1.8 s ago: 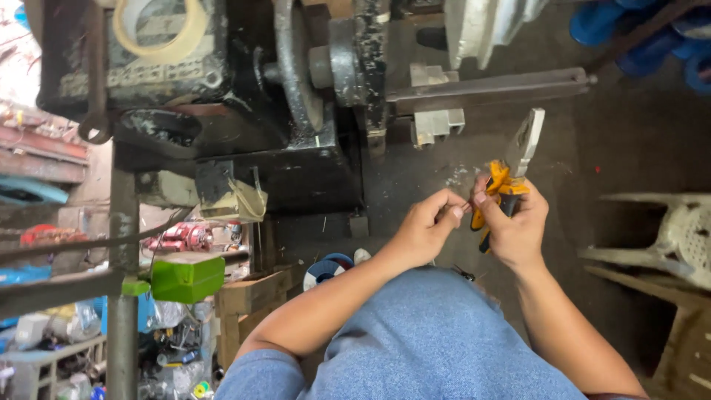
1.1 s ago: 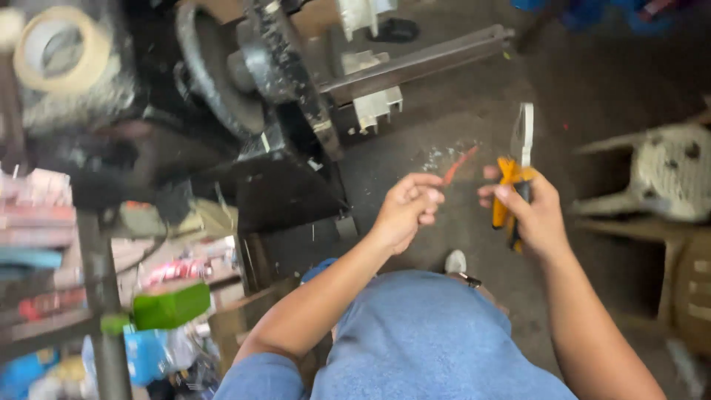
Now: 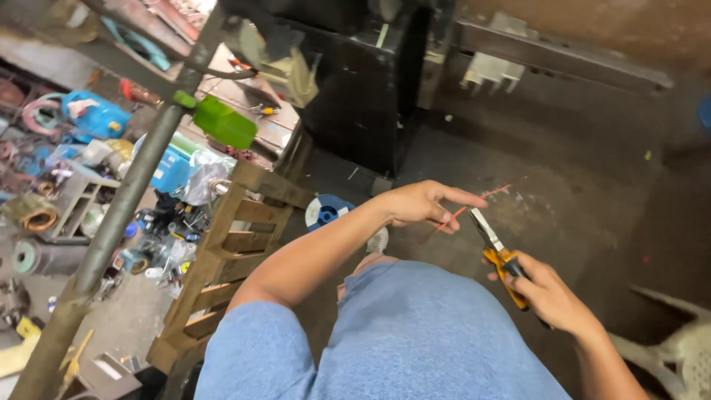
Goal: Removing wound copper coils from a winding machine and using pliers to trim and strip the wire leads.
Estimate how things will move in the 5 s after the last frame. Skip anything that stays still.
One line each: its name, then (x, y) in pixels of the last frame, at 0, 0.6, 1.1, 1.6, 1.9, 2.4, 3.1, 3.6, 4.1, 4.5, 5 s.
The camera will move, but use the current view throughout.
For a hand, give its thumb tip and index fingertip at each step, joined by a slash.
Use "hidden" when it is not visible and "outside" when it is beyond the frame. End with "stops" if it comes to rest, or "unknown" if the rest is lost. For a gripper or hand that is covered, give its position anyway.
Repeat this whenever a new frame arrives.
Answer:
pliers with yellow and black handles: (500, 256) (453, 230) (458, 224) (473, 230) (472, 242) (518, 226) (633, 276) (572, 192) (495, 132) (480, 118) (491, 100)
thin copper wire strands: (458, 213) (424, 218) (437, 201) (450, 209) (440, 225) (458, 210) (563, 296) (497, 252) (419, 168) (417, 157) (441, 133)
left hand: (448, 222)/(482, 207) (422, 222)/(454, 190) (432, 224)/(454, 184) (440, 227)/(475, 189) (434, 230)/(473, 192) (452, 227)/(479, 175) (631, 269)/(698, 213) outside outside outside (426, 126)/(432, 115)
right hand: (507, 275)/(487, 260) (468, 250)/(466, 254) (474, 249)/(476, 246) (478, 262)/(484, 249) (474, 279)/(474, 270) (488, 270)/(477, 243) (587, 289)/(575, 274) (533, 222)/(525, 211) (463, 153)/(457, 146) (452, 139)/(446, 133) (460, 127)/(453, 120)

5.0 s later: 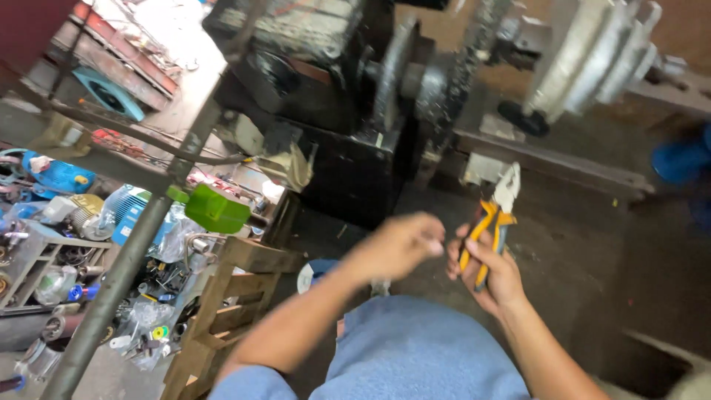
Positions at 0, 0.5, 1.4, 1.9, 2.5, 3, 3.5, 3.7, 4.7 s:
pliers with yellow and black handles: (495, 218) (531, 238) (509, 305) (491, 307) (474, 293) (471, 234) (472, 234) (472, 237) (504, 233)
thin copper wire strands: (450, 247) (492, 240) (481, 278) (468, 295) (438, 264) (334, 122) (265, 73) (270, 82) (452, 261)
left hand: (438, 248)/(442, 235) (461, 274)/(466, 271) (475, 288)/(470, 258) (471, 301)/(489, 282) (431, 264)/(460, 235) (343, 125)/(375, 83) (296, 34)/(309, 19) (291, 52)/(294, 5) (444, 269)/(446, 261)
right hand: (469, 243)/(460, 232) (499, 267)/(494, 250) (522, 342)/(524, 341) (494, 334)/(497, 330) (491, 331)/(463, 319) (472, 276)/(442, 241) (473, 276)/(445, 245) (474, 278)/(446, 247) (478, 281)/(461, 239)

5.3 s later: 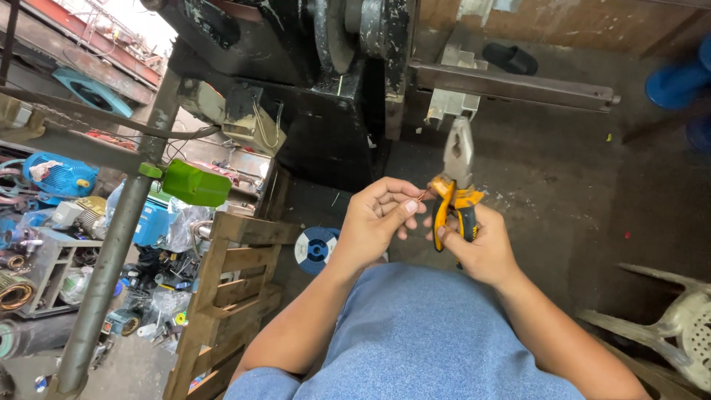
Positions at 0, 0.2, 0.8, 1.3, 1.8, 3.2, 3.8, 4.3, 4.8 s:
pliers with yellow and black handles: (457, 191) (449, 200) (455, 194) (467, 197) (467, 197) (461, 259) (436, 248) (435, 248) (421, 232)
thin copper wire strands: (423, 198) (421, 204) (429, 217) (440, 231) (440, 231) (403, 241) (409, 246) (401, 250) (389, 231)
left hand: (415, 203)/(419, 193) (417, 205)/(416, 194) (425, 221)/(427, 216) (437, 237)/(430, 242) (439, 238)/(431, 238) (398, 239)/(433, 210) (412, 249)/(435, 215) (410, 247)/(435, 209) (389, 234)/(410, 188)
right hand: (437, 226)/(429, 204) (431, 236)/(431, 231) (424, 232)/(424, 207) (444, 238)/(448, 209) (441, 235)/(446, 210) (482, 285)/(472, 277) (452, 267)/(437, 253) (431, 273)/(430, 267) (430, 259)/(428, 257)

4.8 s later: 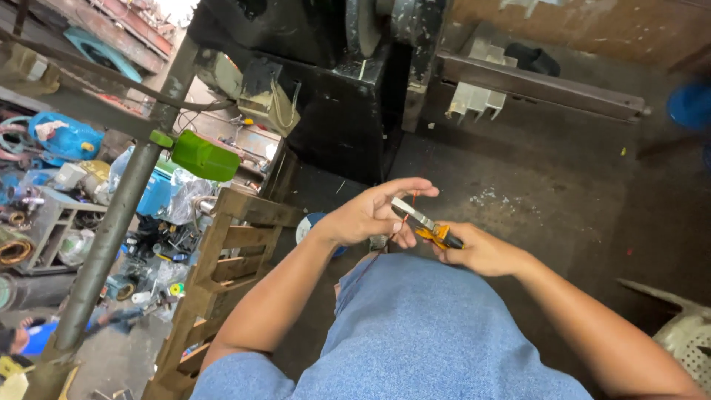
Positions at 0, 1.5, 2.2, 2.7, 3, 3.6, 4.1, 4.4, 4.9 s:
pliers with yellow and black handles: (432, 229) (448, 198) (423, 166) (491, 145) (493, 214) (449, 227) (441, 231) (423, 216) (410, 199)
thin copper wire strands: (402, 224) (239, 13) (399, 207) (424, 221) (413, 208) (418, 223) (417, 221) (400, 208) (379, 184)
left hand: (402, 228)/(428, 183) outside (392, 206)/(382, 144) (406, 234)/(432, 221) (400, 225)/(432, 198) (418, 223)/(451, 193) (415, 226)/(449, 194) (396, 213)/(429, 179) (374, 190)/(404, 156)
right hand: (439, 256)/(436, 254) (460, 217)/(437, 214) (404, 199)/(408, 174) (455, 177)/(462, 156) (497, 238)/(484, 226) (451, 249)/(446, 228) (425, 254)/(433, 254) (414, 237)/(411, 226) (405, 220)/(403, 215)

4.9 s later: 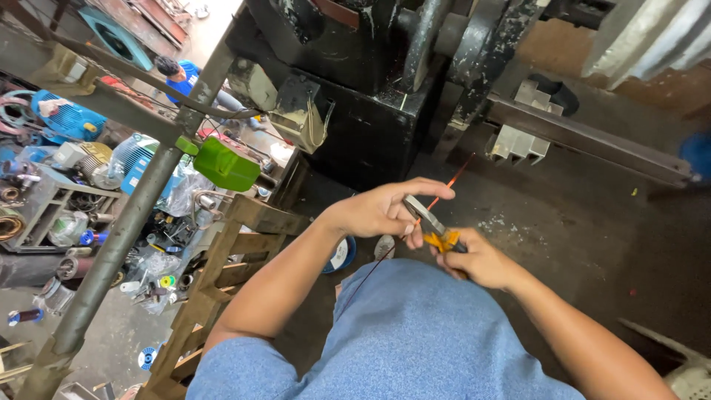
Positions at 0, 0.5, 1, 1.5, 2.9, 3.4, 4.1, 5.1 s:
pliers with yellow and black handles: (441, 238) (436, 203) (448, 218) (490, 230) (562, 255) (524, 321) (529, 308) (493, 285)
thin copper wire strands: (416, 224) (385, 178) (297, 27) (346, 75) (471, 303) (466, 276) (484, 287) (485, 287)
left hand: (411, 230)/(445, 198) (383, 181)/(416, 145) outside (365, 64)/outside (462, 306)/(490, 299) (455, 282)/(489, 262) (488, 286)/(522, 264) (492, 289)/(529, 262)
right hand: (434, 259)/(433, 254) (437, 234)/(427, 229) (458, 242)/(432, 231) (476, 241)/(481, 242) (537, 290)/(540, 273) (520, 354)/(519, 327) (528, 330)/(542, 343) (479, 306)/(485, 297)

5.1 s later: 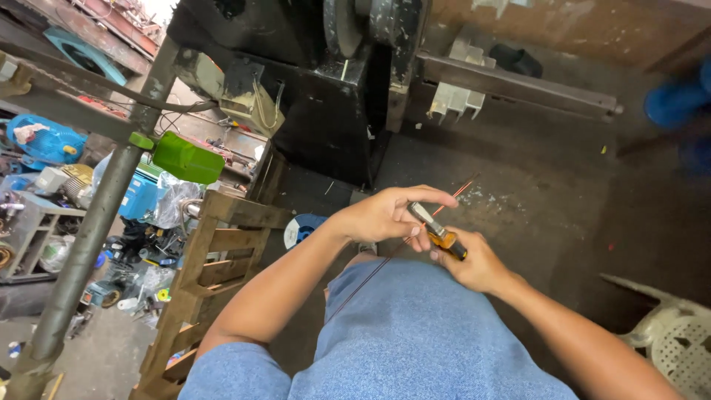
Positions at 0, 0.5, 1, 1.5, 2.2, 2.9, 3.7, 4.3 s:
pliers with yellow and black handles: (440, 236) (402, 209) (408, 192) (427, 172) (453, 177) (491, 173) (439, 242) (411, 221)
thin copper wire strands: (416, 229) (352, 175) (225, 45) (283, 72) (392, 237) (415, 243) (406, 247) (373, 214)
left hand: (422, 229)/(454, 199) (352, 175)/(373, 133) outside (280, 54)/outside (412, 214)/(404, 152) (410, 248)/(439, 230) (413, 237)/(444, 210) (375, 213)/(402, 175)
right hand: (429, 256)/(434, 248) (402, 231)/(397, 231) (415, 211)/(396, 207) (410, 197)/(408, 184) (419, 214)/(424, 187) (465, 202)/(466, 182) (445, 263)/(445, 258) (404, 244)/(410, 251)

